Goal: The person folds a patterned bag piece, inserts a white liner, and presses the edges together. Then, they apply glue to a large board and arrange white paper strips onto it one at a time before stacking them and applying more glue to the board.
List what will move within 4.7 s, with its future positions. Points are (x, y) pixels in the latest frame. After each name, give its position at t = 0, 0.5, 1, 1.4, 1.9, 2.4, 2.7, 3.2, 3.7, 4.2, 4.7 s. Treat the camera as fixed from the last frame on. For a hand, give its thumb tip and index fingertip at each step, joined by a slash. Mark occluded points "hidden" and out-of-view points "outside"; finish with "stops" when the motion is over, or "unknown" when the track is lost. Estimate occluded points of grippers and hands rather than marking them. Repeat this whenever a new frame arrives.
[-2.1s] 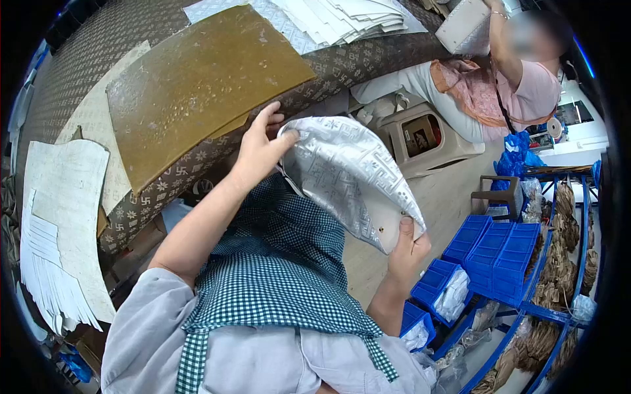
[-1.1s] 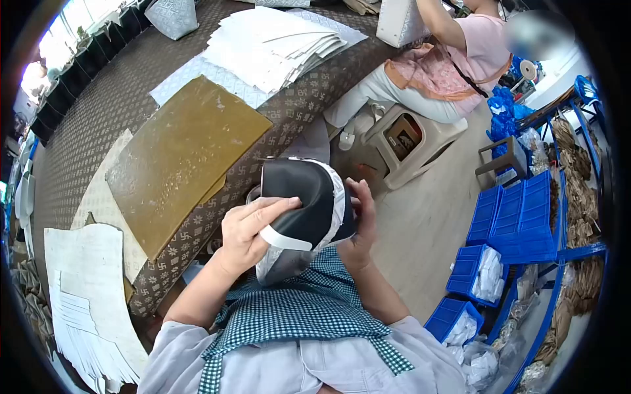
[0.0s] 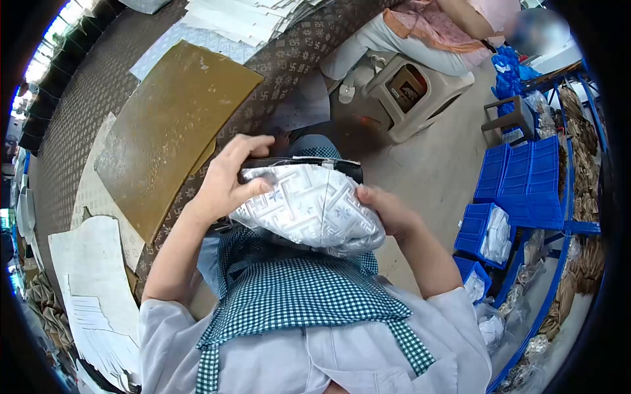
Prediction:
silver patterned bag: (308, 205) (311, 185) (306, 168) (309, 155) (320, 186) (333, 186) (340, 188) (339, 186) (334, 188) (337, 195) (334, 188)
left hand: (279, 190)/(267, 145) (273, 181)/(282, 150) (256, 151)/(264, 120) (259, 172)/(276, 163) (278, 192)/(274, 189) (293, 201)/(301, 177) (329, 242)/(348, 218) (343, 249)/(364, 229) (339, 244)/(359, 220) (344, 258)/(364, 240) (355, 237)/(374, 219)
right hand: (358, 178)/(336, 204) (359, 143)/(339, 144) (359, 182)/(359, 163) (348, 202)/(342, 178) (325, 207)/(343, 199) (301, 200)/(307, 191) (285, 188)/(279, 168) (298, 202)/(292, 182) (296, 201)/(291, 185) (291, 195)/(287, 183) (299, 199)/(294, 191)

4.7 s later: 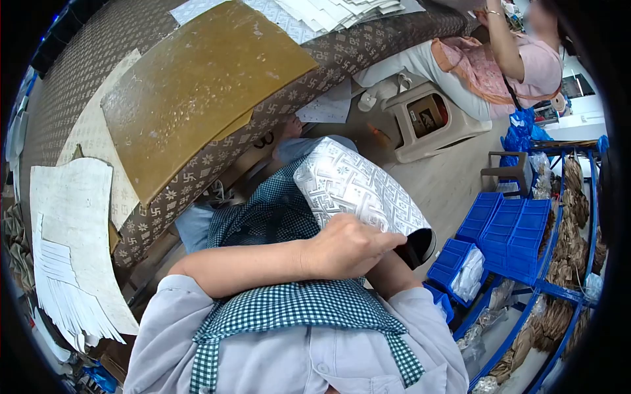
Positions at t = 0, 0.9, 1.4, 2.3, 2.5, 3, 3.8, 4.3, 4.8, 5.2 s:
silver patterned bag: (361, 195) (349, 191) (346, 193) (394, 234) (369, 235) (364, 236) (387, 74) outside stops
left hand: (379, 249)/(402, 236) (320, 172)/(334, 153) (333, 178)/(348, 156) (329, 266)/(343, 154) (319, 311)/(370, 195) (307, 319)/(354, 193) unknown
right hand: (316, 196)/(311, 186) (399, 157)/(399, 154) (416, 169)/(409, 152) (364, 218)/(361, 208) (345, 203)/(336, 194) (337, 187)/(323, 178) (498, 227)/(489, 210) (413, 192)/(405, 191) (441, 177)/(438, 179) (408, 151)/(407, 150)

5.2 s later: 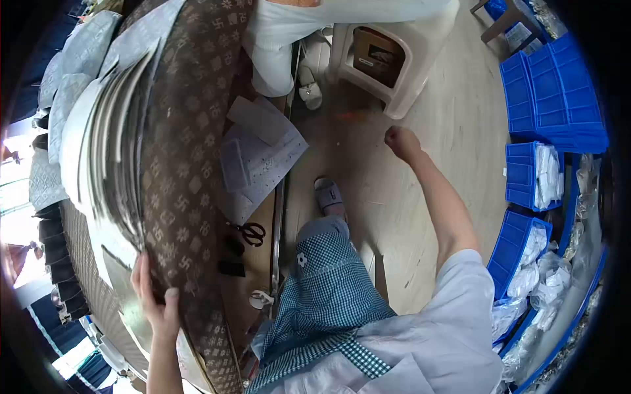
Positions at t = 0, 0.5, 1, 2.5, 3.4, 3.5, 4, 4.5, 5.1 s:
orange glue bottle: (358, 116) (358, 116) (351, 157) (130, 323) (141, 356) stops
large off-white board: outside outside outside outside outside outside (186, 383) outside outside
bunch of white strips: outside outside outside outside outside outside outside outside (215, 368)
left hand: (174, 288)/(144, 257) (140, 263)/(132, 259) (137, 281)/(129, 275) outside/(222, 390) outside outside outside outside outside
right hand: (388, 138)/(388, 135) (362, 124)/(363, 106) (348, 164)/(359, 154) (145, 317)/(119, 289) outside outside (157, 374)/(152, 362) outside outside

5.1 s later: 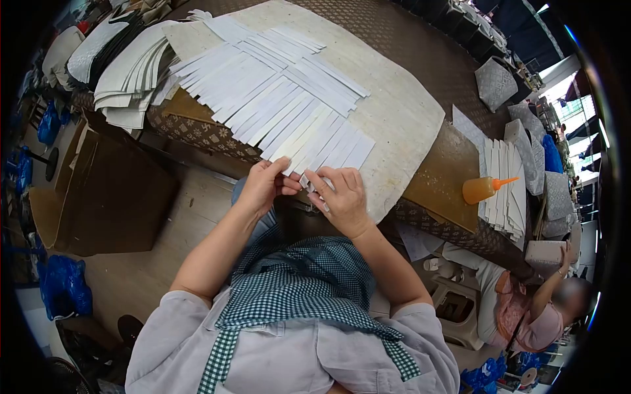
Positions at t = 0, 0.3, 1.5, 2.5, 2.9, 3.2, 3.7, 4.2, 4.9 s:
large off-white board: (330, 103) (330, 103) (332, 91) (317, 103) (317, 103) (317, 103) (317, 103) (317, 97) (306, 101)
bunch of white strips: (335, 158) (337, 157) (369, 148) (306, 137) (307, 134) (307, 133) (311, 137) (354, 127) (277, 116)
left hand: (286, 156)/(292, 169) (287, 155)/(293, 166) (308, 159)/(307, 163) (279, 167)/(287, 173) (245, 161)/(272, 174) (245, 161)/(275, 173) (263, 141)/(287, 159) (287, 146)/(290, 149) (227, 152)/(242, 146)
right hand: (316, 194)/(309, 173) (316, 188)/(310, 170) (378, 128)/(377, 127) (274, 174)/(271, 133) (275, 191)/(264, 146) (277, 175)/(264, 147) (280, 151)/(279, 134) (360, 111)/(358, 105) (244, 153)/(233, 115)

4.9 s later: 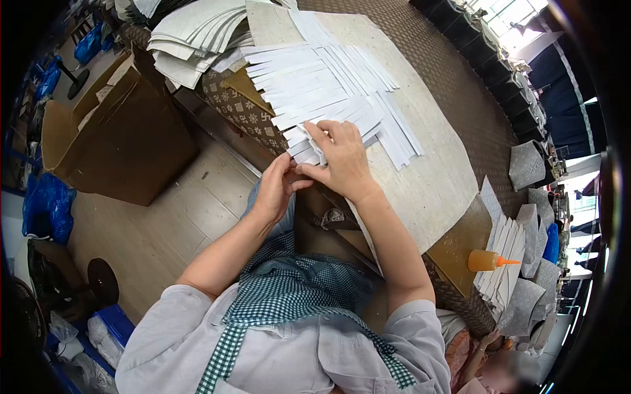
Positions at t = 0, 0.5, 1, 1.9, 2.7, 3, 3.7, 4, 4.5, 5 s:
large off-white board: (380, 138) (380, 138) (380, 138) (374, 133) (367, 120) (367, 120) (367, 120) (367, 120) (379, 117) (374, 115)
bunch of white strips: (330, 130) (332, 131) (323, 133) (433, 122) (303, 105) (302, 105) (320, 97) (330, 96) (370, 81) (306, 51)
left hand: (284, 154)/(300, 154) (279, 144)/(302, 152) (283, 128)/(297, 148) (322, 145)/(322, 156) (269, 127)/(279, 123) (262, 122)/(276, 120) (294, 75)/(301, 98) (286, 74)/(302, 97) (308, 113)/(311, 110) (308, 113)/(308, 105)
right hand: (305, 164)/(310, 124) (310, 167)/(302, 133) (308, 147)/(307, 134) (461, 123)/(455, 119) (290, 143)/(282, 103) (289, 122)/(285, 99) (310, 101)/(313, 89) (324, 93)/(326, 86) (385, 74)/(385, 72) (285, 76)/(294, 39)

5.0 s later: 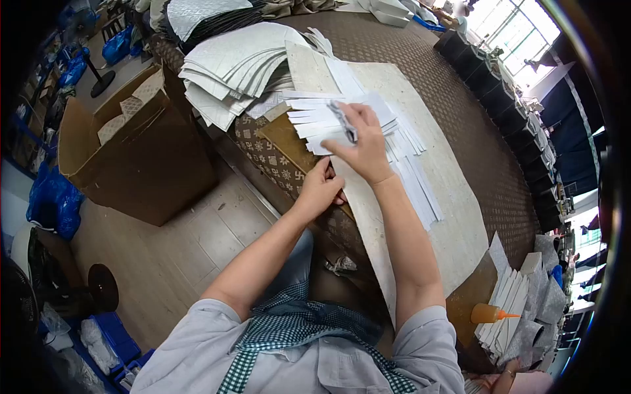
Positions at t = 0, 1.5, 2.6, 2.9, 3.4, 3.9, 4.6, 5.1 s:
large off-white board: (404, 187) (395, 169) (399, 159) (399, 159) (399, 159) (404, 164) (388, 175) (388, 175)
bunch of white strips: (350, 120) (439, 108) (319, 103) (342, 93) (324, 97) (349, 93) (483, 205) (426, 286)
left hand: (343, 179)/(342, 169) (319, 125)/(317, 121) (279, 114)/(296, 113) (330, 135)/(313, 113) (314, 116)/(307, 93) (327, 120)/(313, 85) (306, 109)/(298, 93) (431, 262)/(428, 261)
right hand: (327, 143)/(340, 105) (444, 104)/(446, 100) (312, 108)/(314, 92) (336, 95)/(341, 86) (312, 98)/(321, 92) (349, 85)/(354, 85) (490, 204)/(493, 197) (397, 318)/(394, 307)

